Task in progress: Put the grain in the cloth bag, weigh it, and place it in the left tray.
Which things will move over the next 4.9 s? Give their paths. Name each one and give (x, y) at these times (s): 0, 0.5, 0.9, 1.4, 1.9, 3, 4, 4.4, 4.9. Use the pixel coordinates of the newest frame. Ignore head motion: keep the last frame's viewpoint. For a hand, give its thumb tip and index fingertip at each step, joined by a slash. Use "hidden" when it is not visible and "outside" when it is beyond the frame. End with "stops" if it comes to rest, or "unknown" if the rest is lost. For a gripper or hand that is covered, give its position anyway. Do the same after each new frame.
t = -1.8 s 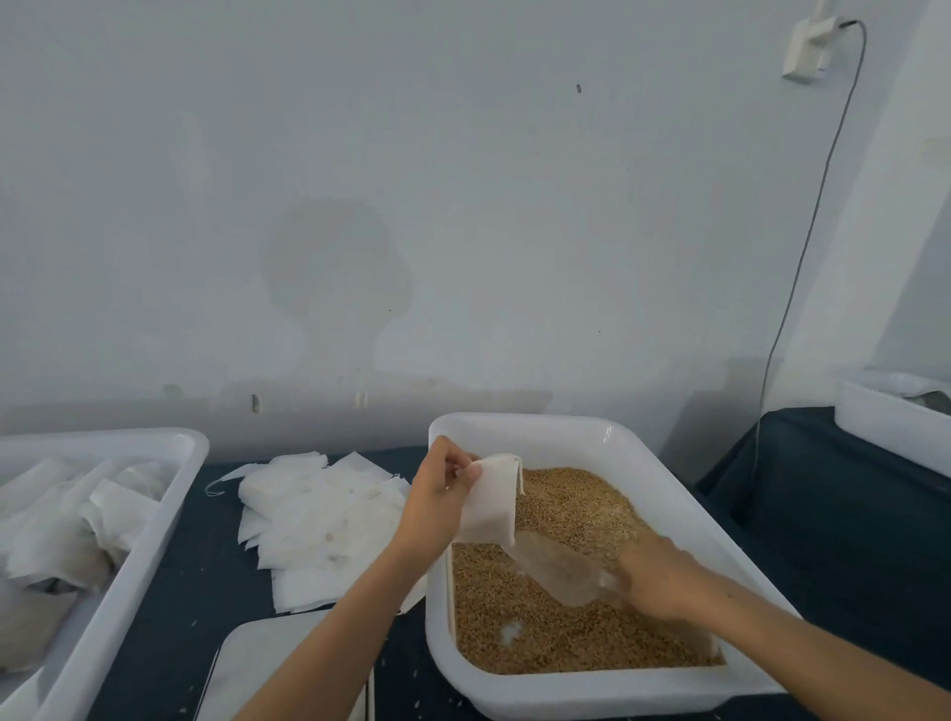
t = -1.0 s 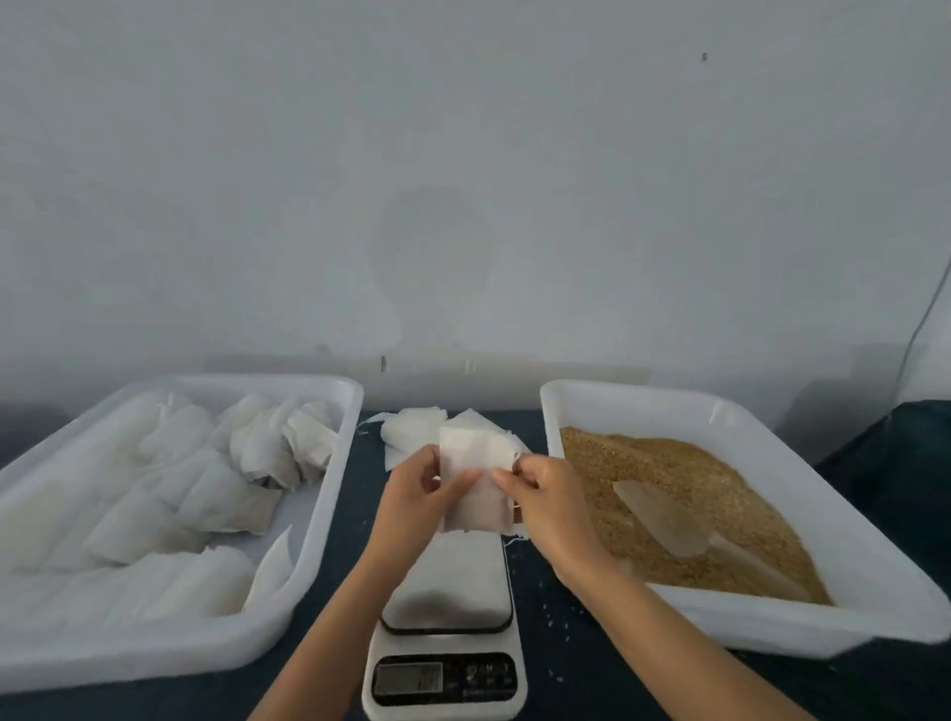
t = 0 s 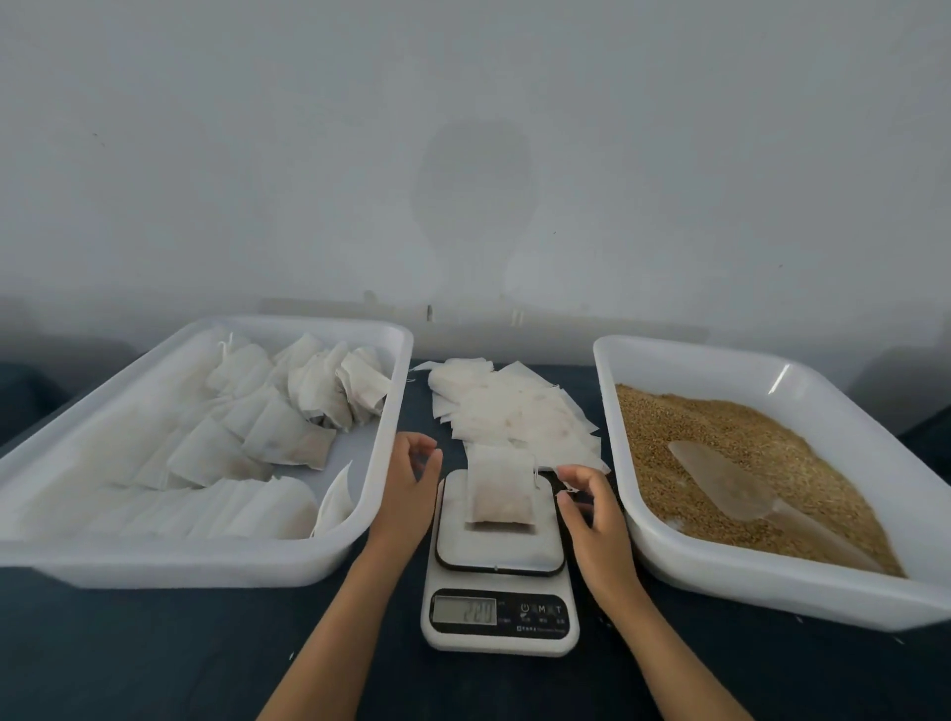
white cloth drawstring bag: (501, 488) (501, 488) (501, 488) (501, 488) (499, 487) (250, 447) stops
white cloth drawstring bag: hidden hidden hidden hidden hidden hidden (528, 415) (532, 408) (643, 360)
left hand: (436, 451)/(434, 446) (424, 457)/(426, 450) (427, 459)/(428, 451) (440, 459)/(444, 447) (495, 454)/(480, 472) (188, 462)/(189, 462) (352, 388)/(351, 394) (360, 381)/(361, 388) (583, 373)/(577, 369)
right hand: (558, 492)/(554, 471) (531, 507)/(537, 472) (469, 579)/(496, 480) (466, 565)/(489, 464) (512, 451)/(516, 464) (264, 463)/(266, 473) (514, 435)/(562, 410) (546, 418)/(549, 412) (670, 350)/(667, 353)

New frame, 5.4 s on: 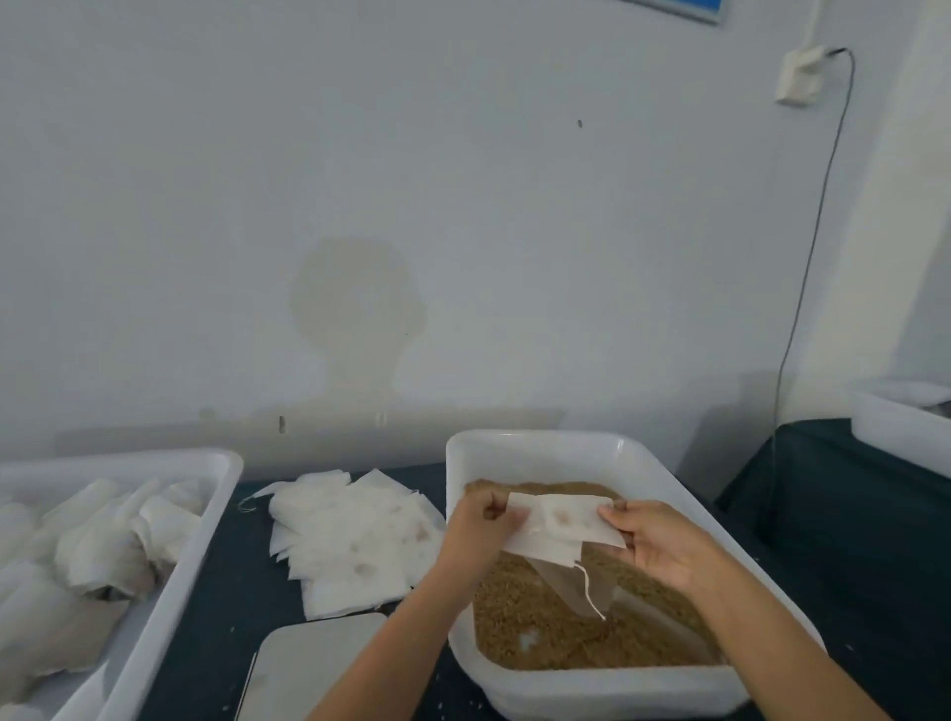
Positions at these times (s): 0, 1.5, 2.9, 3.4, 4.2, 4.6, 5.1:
clear plastic scoop: (602, 592) (602, 592) (594, 588) (624, 550) (605, 542) (633, 516) (618, 508)
white cloth drawstring bag: (562, 526) (567, 552) (536, 512) (544, 540) (539, 550) (542, 548) (546, 569)
left hand: (520, 504)/(523, 519) (568, 532)/(557, 535) (552, 547)/(546, 542) (520, 503)/(516, 491) (528, 536)/(541, 524) (528, 546)/(545, 531) (547, 552)/(557, 542)
right hand: (591, 518)/(582, 517) (560, 501)/(551, 526) (600, 616)/(616, 583) (657, 553)/(654, 562) (619, 544)/(615, 536) (667, 521)/(673, 522) (649, 492)/(637, 487)

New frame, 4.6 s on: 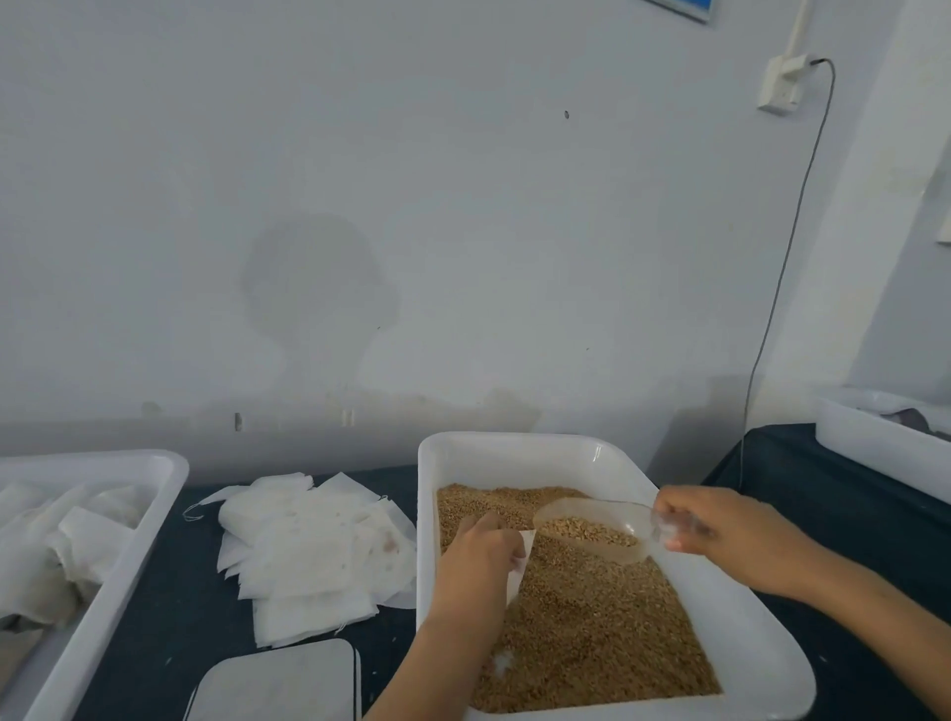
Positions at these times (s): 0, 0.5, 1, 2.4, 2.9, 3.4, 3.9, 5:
clear plastic scoop: (620, 531) (604, 522) (600, 500) (555, 605) stops
white cloth drawstring bag: (520, 562) (524, 584) (523, 582) (432, 538) (280, 676) (286, 680) (286, 680) (245, 594)
left hand: (506, 560)/(524, 544) (526, 567)/(536, 556) (509, 558)/(523, 554) (394, 485)/(398, 472) (261, 641)/(214, 680) (214, 642)/(206, 630) (163, 667)/(172, 657) (222, 573)/(212, 603)
right hand: (655, 537)/(661, 538) (636, 505)/(623, 499) (639, 464)/(615, 469) (438, 499)/(425, 506) (285, 625)/(296, 660) (324, 622)/(319, 589) (360, 633)/(349, 615) (224, 564)/(229, 539)

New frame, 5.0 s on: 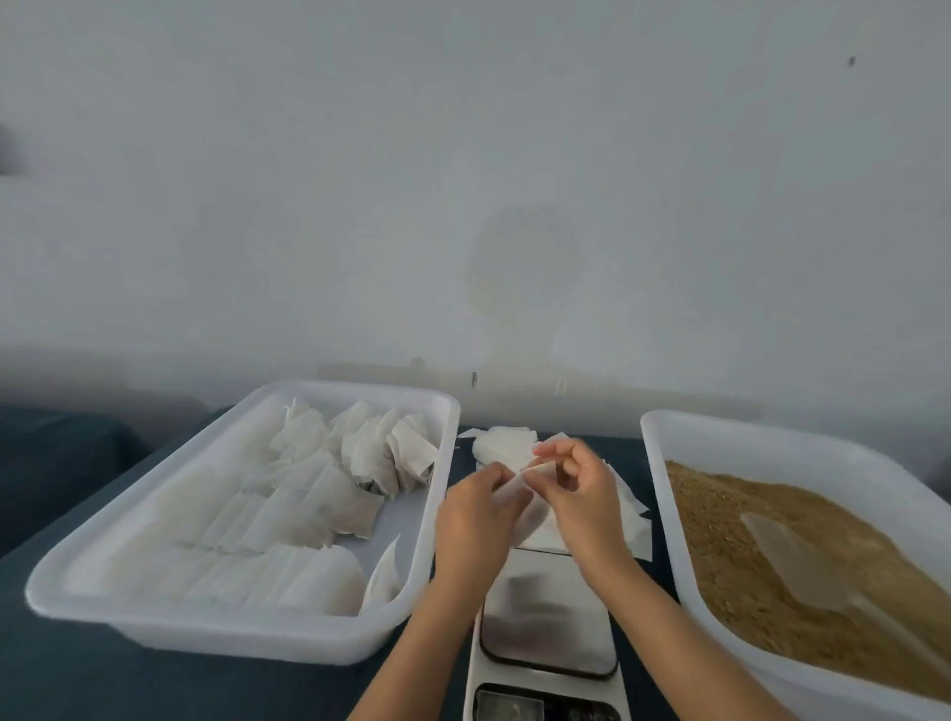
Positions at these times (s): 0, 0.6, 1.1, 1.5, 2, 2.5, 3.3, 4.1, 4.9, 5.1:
white cloth drawstring bag: (525, 502) (330, 503) (318, 521) (304, 520) (304, 520) (304, 520) (304, 520) hidden hidden hidden
white cloth drawstring bag: hidden hidden hidden hidden (566, 480) (614, 408) (821, 553) (797, 567) (812, 553) (818, 560)
left hand: (523, 479)/(517, 498) (312, 500)/(299, 506) (279, 498)/(278, 481) (430, 440)/(426, 441) (497, 492)/(493, 494) (588, 452)/(587, 454) (811, 528)/(801, 531) (806, 516)/(809, 551) (853, 566)/(810, 567) (825, 570)/(814, 565)
right hand: (524, 473)/(532, 455) (362, 501)/(362, 484) (351, 538)/(341, 523) (528, 471)/(513, 456) (554, 502)/(547, 484) (632, 391)/(658, 406) (799, 515)/(803, 549) (807, 518)/(789, 536) (817, 545)/(828, 570) (833, 535)/(830, 556)

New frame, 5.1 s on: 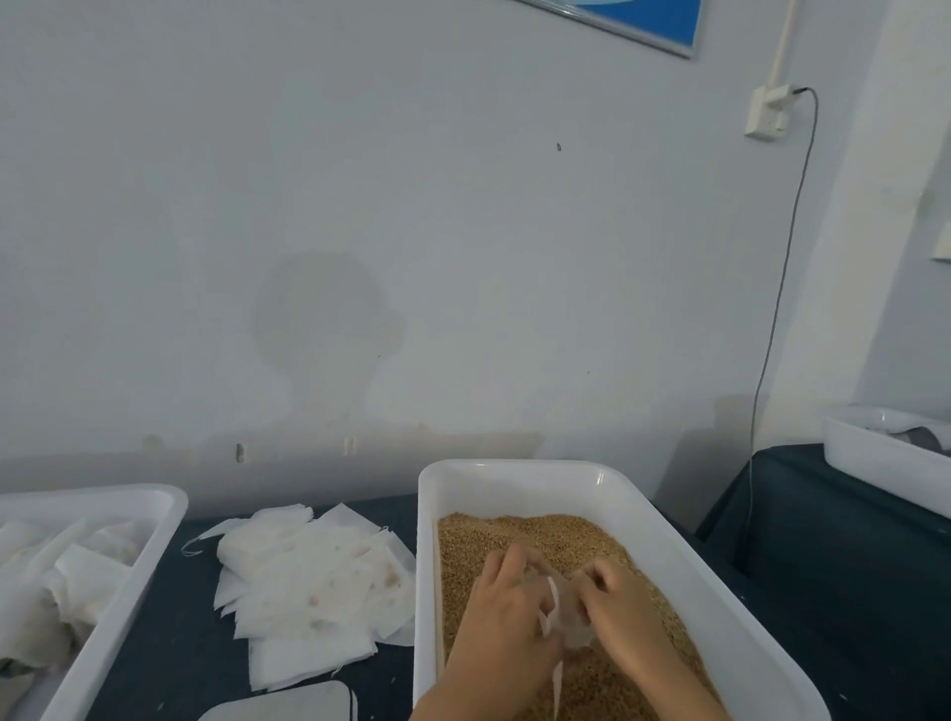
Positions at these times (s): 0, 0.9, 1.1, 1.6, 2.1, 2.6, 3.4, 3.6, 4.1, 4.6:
clear plastic scoop: (580, 627) (627, 621) (578, 623) (552, 573) (604, 564) (582, 555) (569, 606) (563, 611) (557, 617) (549, 624)
white cloth drawstring bag: (559, 607) (459, 541) (470, 553) (487, 585) (500, 604) (494, 626) (491, 613) (494, 600) (421, 559) (271, 707)
left hand: (561, 621)/(552, 618) (465, 550)/(474, 536) (466, 568)/(482, 548) (462, 598)/(490, 575) (498, 588)/(504, 596) (502, 594)/(500, 599) (477, 580)/(488, 570) (485, 561)/(486, 563) (388, 511)/(381, 515) (262, 679)/(236, 685)
right hand: (573, 572)/(571, 596) (668, 606)/(663, 603) (606, 607)/(614, 619) (568, 583)/(572, 593) (639, 570)/(633, 563) (622, 534)/(596, 513) (614, 618)/(600, 580) (590, 618)/(586, 579) (419, 549)/(413, 533) (278, 671)/(296, 689)

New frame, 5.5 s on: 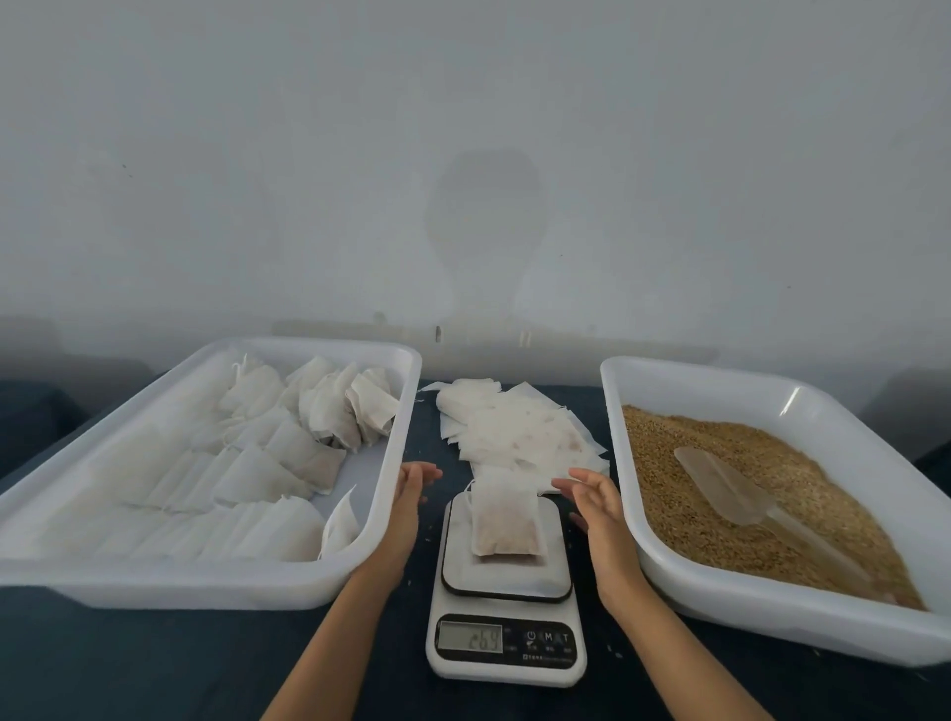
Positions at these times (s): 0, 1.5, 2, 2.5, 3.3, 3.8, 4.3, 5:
white cloth drawstring bag: (505, 514) (349, 424) (292, 470) (278, 479) stops
white cloth drawstring bag: hidden hidden hidden hidden (515, 426) (519, 433) (517, 424) (746, 459)
left hand: (416, 465)/(438, 471) (333, 400)/(320, 398) (263, 466)/(261, 455) (357, 375)/(360, 364) (502, 515)/(518, 531) (507, 476)/(518, 473) (496, 429)/(491, 432) (744, 444)/(740, 444)
right hand: (574, 486)/(564, 475) (380, 386)/(366, 373) (319, 502)/(319, 489) (422, 379)/(399, 391) (537, 438)/(530, 426) (538, 433)/(533, 435) (540, 398)/(536, 419) (787, 414)/(792, 463)

